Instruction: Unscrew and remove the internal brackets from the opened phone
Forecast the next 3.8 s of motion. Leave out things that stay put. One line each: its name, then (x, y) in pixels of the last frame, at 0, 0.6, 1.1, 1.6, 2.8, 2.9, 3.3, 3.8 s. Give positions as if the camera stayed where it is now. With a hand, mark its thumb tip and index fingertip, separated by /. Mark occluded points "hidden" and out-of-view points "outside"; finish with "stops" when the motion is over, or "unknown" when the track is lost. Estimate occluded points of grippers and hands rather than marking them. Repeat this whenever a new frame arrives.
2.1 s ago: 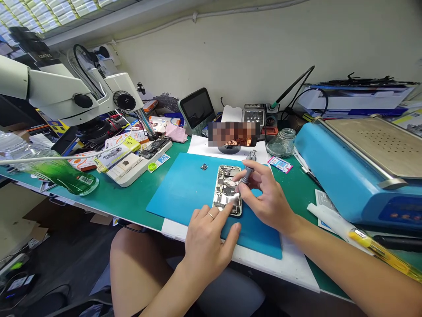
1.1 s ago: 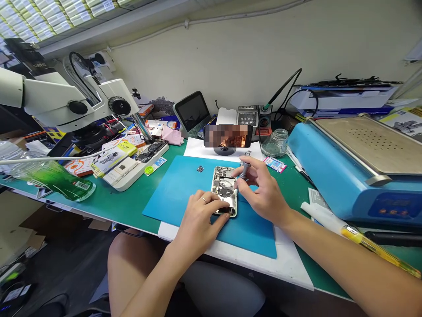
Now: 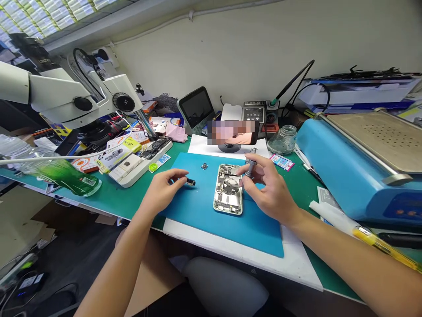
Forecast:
small black and silver phone module: (189, 181) (192, 180) (194, 179) (194, 179) (195, 178) stops

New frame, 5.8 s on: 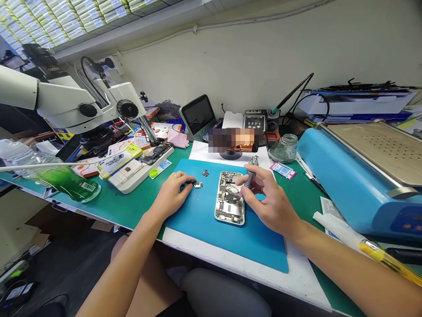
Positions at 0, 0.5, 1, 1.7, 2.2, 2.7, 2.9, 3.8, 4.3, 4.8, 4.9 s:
silver precision screwdriver: (249, 179) (250, 179) (249, 180) (249, 179) (249, 178) (256, 169) (261, 172) (264, 188) (258, 173) (272, 170) (272, 170)
left hand: (196, 185)/(194, 179) (195, 185)/(193, 179) (195, 186)/(193, 179) (195, 185)/(194, 180) (195, 186)/(193, 180) (195, 186)/(193, 180) (195, 186)/(194, 180) (193, 183)/(197, 183) (192, 184)/(195, 175) (214, 219)/(222, 204) (214, 219)/(221, 204)
right hand: (243, 187)/(242, 168) (244, 187)/(242, 168) (243, 187)/(242, 168) (242, 187)/(241, 168) (242, 187)/(242, 166) (253, 176)/(249, 156) (263, 172)/(250, 158) (248, 182)/(249, 175) (262, 174)/(253, 180) (278, 175)/(257, 171) (278, 175)/(259, 169)

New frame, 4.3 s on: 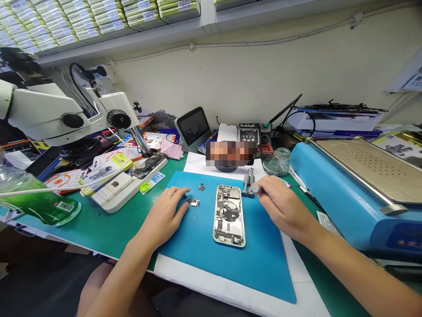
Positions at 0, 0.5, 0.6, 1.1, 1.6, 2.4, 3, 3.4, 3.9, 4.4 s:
silver precision screwdriver: (256, 189) (267, 183) (268, 184) hidden hidden hidden hidden hidden hidden hidden
left hand: (187, 200)/(191, 190) (212, 241)/(220, 223) (212, 241)/(219, 223) (212, 242)/(220, 227) (213, 244)/(221, 230) (212, 244)/(221, 234) (212, 248)/(221, 236) (214, 251)/(223, 236) stops
right hand: (260, 190)/(252, 196) (273, 189)/(253, 184) (274, 189)/(254, 182) (264, 187)/(252, 177) (255, 186)/(247, 183) (254, 187)/(247, 188) (256, 187)/(247, 188) (257, 190)/(247, 190) (250, 193)/(249, 196) (251, 194)/(249, 193)

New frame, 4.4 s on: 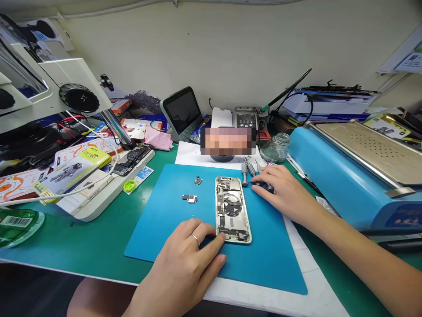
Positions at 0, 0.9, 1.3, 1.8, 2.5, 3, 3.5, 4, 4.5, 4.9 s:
dark gray precision screwdriver: (258, 178) (270, 180) (268, 181) (267, 173) (261, 186) (248, 202) (233, 215) (229, 219) (232, 228) (228, 227)
right hand: (252, 184)/(249, 183) (278, 171)/(268, 169) (277, 172)/(265, 167) (258, 177)/(262, 150) (258, 190)/(272, 174) (249, 208)/(254, 185) (239, 224)/(240, 203) (237, 228)/(236, 211) (239, 227)/(238, 214) (232, 228)/(228, 221)

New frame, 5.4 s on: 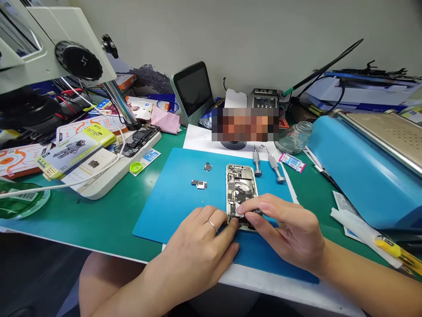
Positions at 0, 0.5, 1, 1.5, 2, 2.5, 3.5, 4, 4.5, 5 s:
dark gray precision screwdriver: (252, 212) (254, 210) (255, 212) (257, 206) (257, 206) (255, 208) (258, 209) (257, 209) (263, 204) (269, 204)
right hand: (252, 214)/(254, 204) (253, 212)/(259, 196) (252, 214)/(255, 211) (252, 208)/(257, 195) (257, 211)/(259, 194) (257, 213)/(261, 195) (255, 215)/(264, 199) (258, 215)/(265, 197) (254, 209)/(262, 191) (258, 209)/(272, 188)

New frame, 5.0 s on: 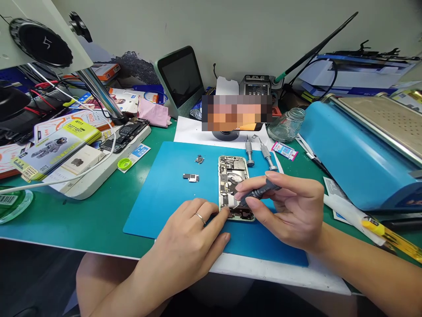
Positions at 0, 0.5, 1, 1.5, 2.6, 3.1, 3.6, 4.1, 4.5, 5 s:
dark gray precision screwdriver: (258, 192) (252, 196) (252, 197) (253, 197) (237, 189) (231, 190) (231, 193) (233, 192) (234, 189) (230, 195)
left hand: (226, 231)/(230, 208) (225, 230)/(229, 211) (229, 240)/(236, 214) (230, 242)/(237, 212) (225, 232)/(226, 208) (225, 231)/(226, 210) (225, 230)/(227, 219) (225, 227)/(228, 216) stops
right hand: (248, 199)/(259, 176) (242, 202)/(249, 185) (244, 204)/(254, 183) (245, 205)/(261, 181) (233, 195)/(234, 176) (231, 199)/(228, 179) (232, 200)/(231, 182) (232, 200)/(232, 185) (234, 196)/(234, 176) (234, 200)/(231, 182)

